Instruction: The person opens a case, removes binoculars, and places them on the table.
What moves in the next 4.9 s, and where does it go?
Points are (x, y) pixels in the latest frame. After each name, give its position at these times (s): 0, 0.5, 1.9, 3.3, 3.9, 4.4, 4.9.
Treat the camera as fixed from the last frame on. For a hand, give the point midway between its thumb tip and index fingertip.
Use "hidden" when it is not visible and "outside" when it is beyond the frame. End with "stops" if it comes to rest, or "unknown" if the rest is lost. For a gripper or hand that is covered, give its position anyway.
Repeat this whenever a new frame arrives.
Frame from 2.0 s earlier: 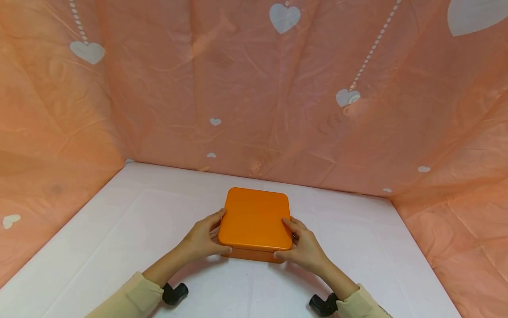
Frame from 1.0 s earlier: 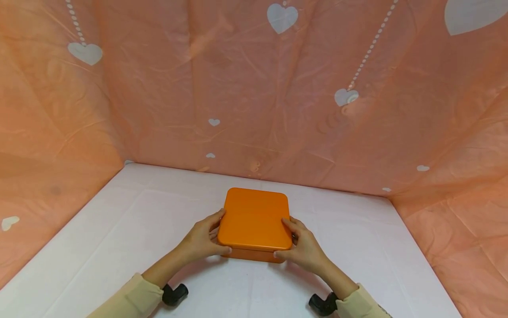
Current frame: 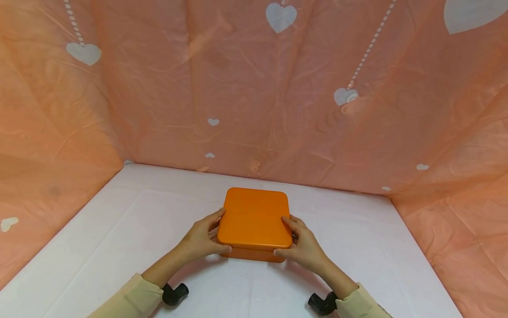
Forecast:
orange square lid: (256, 216) (256, 217) (255, 214) (250, 205) (243, 200) (236, 199) (228, 198)
left hand: (225, 228) (225, 228) (225, 226) (220, 218) (212, 215) (204, 214) (195, 214)

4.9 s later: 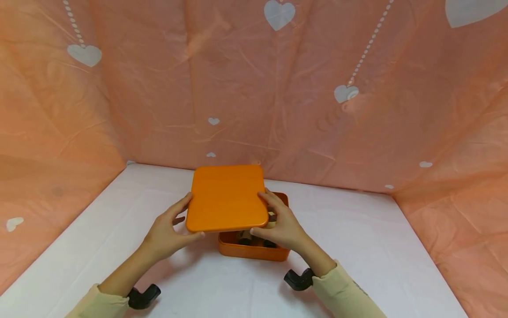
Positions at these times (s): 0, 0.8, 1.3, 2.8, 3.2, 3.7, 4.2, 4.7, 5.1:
orange square lid: (228, 197) (205, 202) (190, 207) (162, 227) (159, 233) (159, 241) stops
left hand: (195, 214) (174, 220) (159, 226) (127, 246) (125, 252) (125, 258) (127, 259) (127, 260) (134, 246)
right hand: (251, 211) (231, 213) (218, 219) (187, 238) (184, 244) (183, 251) (184, 253) (182, 253) (183, 248)

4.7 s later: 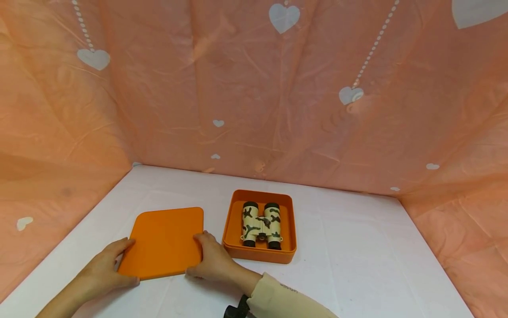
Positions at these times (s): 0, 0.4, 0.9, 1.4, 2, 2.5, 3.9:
left hand: (133, 260) (140, 246) (161, 234) (186, 225) (216, 218) (227, 222) (231, 224)
right hand: (186, 254) (188, 249) (204, 243) (235, 229) (254, 227) stops

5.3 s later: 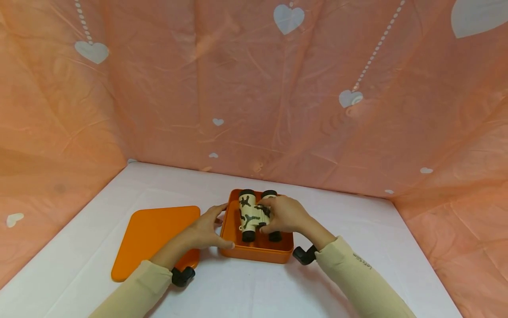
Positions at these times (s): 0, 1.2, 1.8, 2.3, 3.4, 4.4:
camouflage binoculars: (260, 215) (268, 208) (283, 204) (297, 203) (319, 216) (323, 223)
right hand: (255, 218) (264, 211) (280, 209) (293, 207) (317, 218) (320, 225)

